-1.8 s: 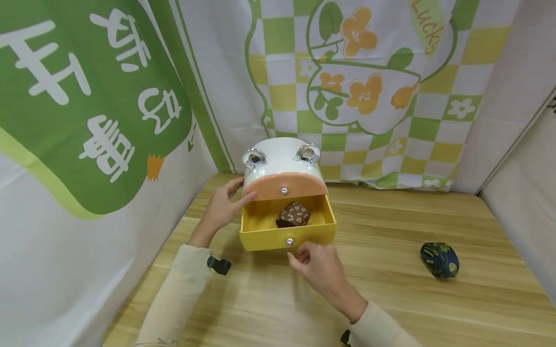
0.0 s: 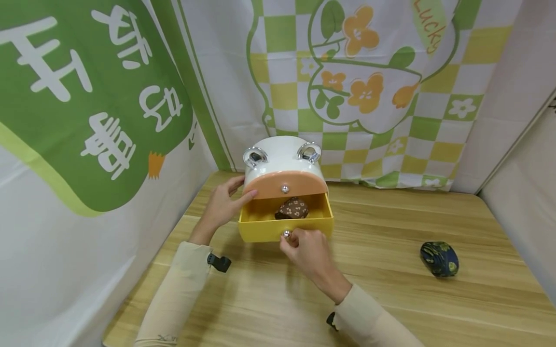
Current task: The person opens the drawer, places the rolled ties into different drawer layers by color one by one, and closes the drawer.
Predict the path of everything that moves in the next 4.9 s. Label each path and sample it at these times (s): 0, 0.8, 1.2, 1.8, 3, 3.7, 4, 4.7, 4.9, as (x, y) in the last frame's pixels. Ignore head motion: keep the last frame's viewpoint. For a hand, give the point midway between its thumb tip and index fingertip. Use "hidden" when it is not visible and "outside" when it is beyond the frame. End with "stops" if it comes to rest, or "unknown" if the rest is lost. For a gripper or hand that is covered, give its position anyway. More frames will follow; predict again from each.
yellow drawer: (286, 225) (286, 216) (286, 211) (286, 207) stops
right hand: (279, 242) (283, 232) (283, 227) (281, 221) (282, 221) (280, 231) stops

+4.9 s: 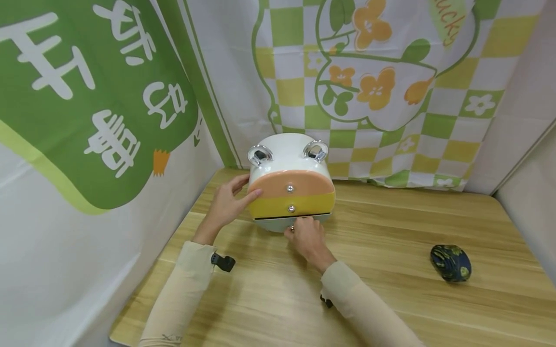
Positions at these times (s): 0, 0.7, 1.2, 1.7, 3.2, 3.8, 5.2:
gray-green drawer: (289, 224) (292, 229) (293, 234) stops
right hand: (288, 231) (288, 243) (288, 254) (288, 257) (318, 267) (383, 261) (445, 266)

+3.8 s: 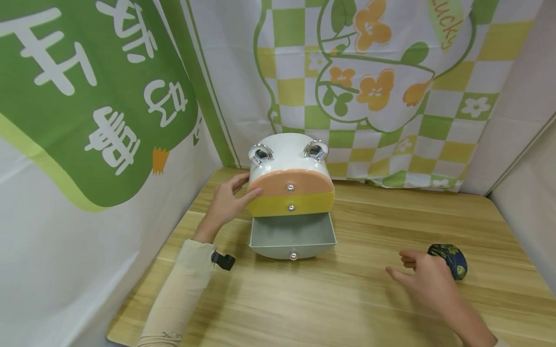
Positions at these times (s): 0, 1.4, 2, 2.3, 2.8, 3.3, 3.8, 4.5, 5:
rolled navy floral tie: (449, 260) (448, 261) (447, 260) (446, 259) (442, 255) (427, 243) (397, 228) (362, 218) (339, 214)
right hand: (381, 259) (442, 265) (439, 268) (439, 263) (435, 256) (419, 248) (390, 235) (355, 226) (335, 223)

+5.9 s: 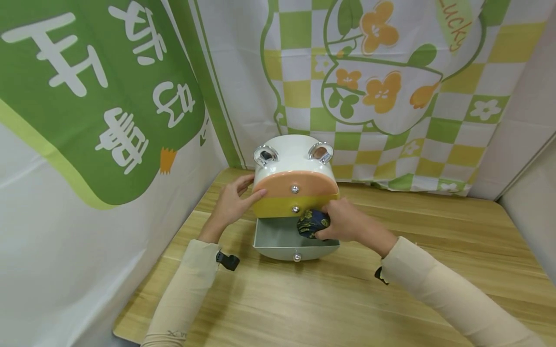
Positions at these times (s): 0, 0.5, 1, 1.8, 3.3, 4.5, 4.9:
rolled navy floral tie: (314, 225) (304, 229) (300, 233) stops
right hand: (310, 228) (303, 233) (297, 237) (298, 233) (293, 265) stops

